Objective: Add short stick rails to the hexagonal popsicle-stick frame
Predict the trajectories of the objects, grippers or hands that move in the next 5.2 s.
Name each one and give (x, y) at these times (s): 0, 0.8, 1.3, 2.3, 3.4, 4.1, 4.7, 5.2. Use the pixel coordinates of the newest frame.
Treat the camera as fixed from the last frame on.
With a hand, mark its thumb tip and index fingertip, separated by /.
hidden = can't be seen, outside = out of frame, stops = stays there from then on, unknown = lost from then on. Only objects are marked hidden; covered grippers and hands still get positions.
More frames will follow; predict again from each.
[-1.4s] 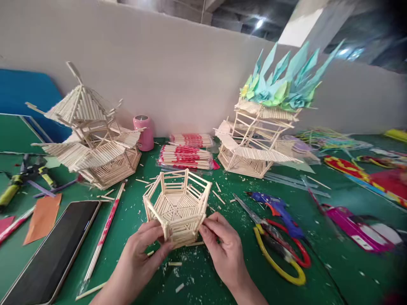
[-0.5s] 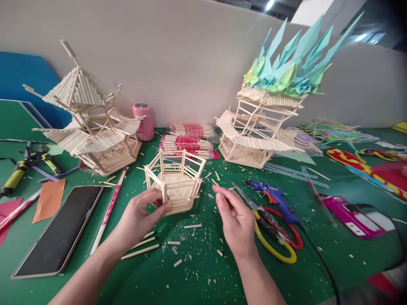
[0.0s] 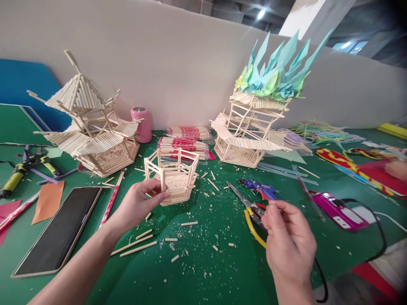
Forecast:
hexagonal stick frame: (172, 176) (171, 174) (171, 173) (173, 191) stops
left hand: (168, 193)/(166, 197) (167, 187)/(166, 192) (167, 187)/(165, 194) (169, 214)/(170, 221) (169, 219)/(172, 221) (170, 218)/(176, 217) (156, 220)/(157, 206) unknown
right hand: (271, 208)/(269, 205) (253, 213)/(251, 213) (246, 215)/(245, 213) (195, 200)/(190, 203) (194, 205)/(190, 207) (194, 204)/(190, 208) (192, 202)/(188, 205) (195, 202)/(191, 206)

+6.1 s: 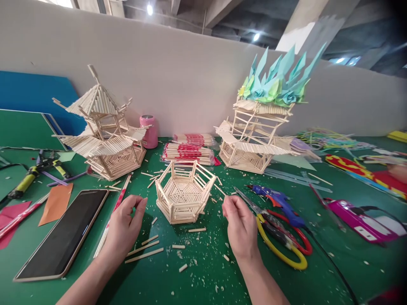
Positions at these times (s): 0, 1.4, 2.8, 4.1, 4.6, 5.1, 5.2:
medium-length wooden stick: (144, 255) (144, 255) (144, 255) (167, 283) (178, 268) (175, 268) (165, 274)
left hand: (147, 200)/(144, 211) (163, 262)/(171, 259) unknown
right hand: (227, 198)/(226, 213) (211, 233)/(197, 229) (211, 242)/(202, 243) (181, 276)/(177, 277) (186, 276)/(192, 291) (186, 265)/(176, 264) (184, 263)/(177, 266)

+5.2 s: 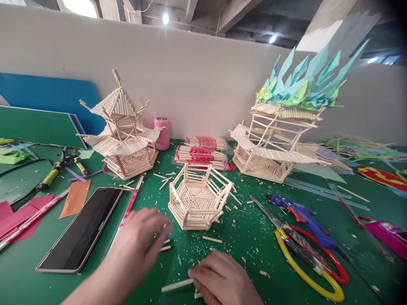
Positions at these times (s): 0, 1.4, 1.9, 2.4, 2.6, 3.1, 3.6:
medium-length wooden stick: (178, 286) (193, 281) hidden hidden hidden hidden (184, 285)
short wooden stick: hidden (201, 241) (202, 234) (197, 227) (198, 225) (199, 225) (165, 228)
left hand: (172, 240)/(176, 242) (209, 248)/(204, 246) (212, 232)/(209, 244) (212, 226)/(208, 238) (211, 225)/(207, 237) (212, 225)/(208, 238) (175, 229)/(171, 235)
right hand: (198, 275)/(189, 278) (214, 236)/(212, 247) (229, 226)/(224, 234) (231, 224)/(226, 232) (230, 224)/(226, 232) (228, 226)/(224, 234) (202, 273)/(196, 269)

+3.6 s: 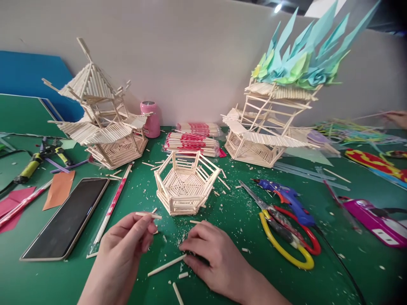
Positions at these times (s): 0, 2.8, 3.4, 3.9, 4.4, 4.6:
medium-length wooden stick: (167, 265) (177, 219) (183, 211) (183, 210) (194, 225) (192, 223)
short wooden stick: (148, 215) (150, 198) stops
left hand: (156, 216)/(154, 222) (188, 216)/(186, 234) (193, 211)/(191, 220) (189, 210)/(188, 221) (196, 223)/(194, 238) (195, 222)/(195, 234)
right hand: (186, 254)/(180, 250) (226, 212)/(221, 197) (207, 203)/(201, 198) (211, 208)/(211, 217) (201, 231)/(198, 239) (227, 215)/(226, 231)

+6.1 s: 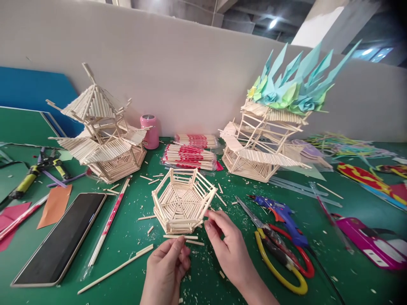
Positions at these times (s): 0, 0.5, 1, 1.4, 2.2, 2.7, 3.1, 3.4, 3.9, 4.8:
medium-length wooden stick: (181, 237) (180, 233) (180, 232) (180, 232) (178, 232) (178, 232) (178, 232) (178, 233) (175, 237) (166, 243)
left hand: (188, 234)/(186, 243) (186, 232)/(185, 239) (188, 231)/(186, 238) (187, 232)/(187, 238) (184, 232)/(184, 237) (184, 232)/(184, 236) (185, 233)/(184, 238) (186, 233)/(184, 240) (178, 235)/(177, 243) (173, 241)/(172, 248)
right hand: (208, 221)/(200, 217) (202, 224)/(194, 222) (202, 224)/(193, 222) (202, 225)/(195, 221) (202, 226)/(195, 222) (203, 227)/(204, 227) (192, 234)/(189, 243) (190, 231)/(187, 242) (195, 233)/(192, 239) (195, 227)/(192, 226)

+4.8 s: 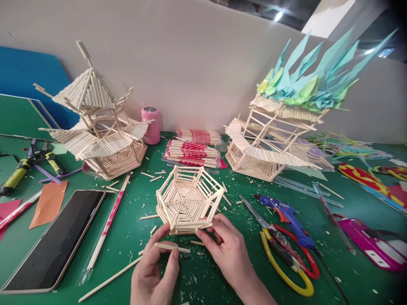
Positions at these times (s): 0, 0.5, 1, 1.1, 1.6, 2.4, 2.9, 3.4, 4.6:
medium-length wooden stick: (172, 247) (172, 245) (172, 245) (172, 245) (182, 242) (183, 235) (184, 233) stops
left hand: (181, 246)/(180, 253) (179, 245)/(179, 251) (176, 243)/(178, 251) (176, 243)/(178, 252) (185, 242)/(184, 253) (176, 233)/(173, 242) (177, 232)/(175, 240) stops
right hand: (201, 229)/(198, 227) (201, 229)/(198, 225) (201, 228)/(197, 223) (201, 229)/(198, 222) (205, 245)/(200, 250) (203, 239)/(198, 241) (205, 236)/(204, 238) (201, 234)/(201, 238) (201, 233)/(202, 237)

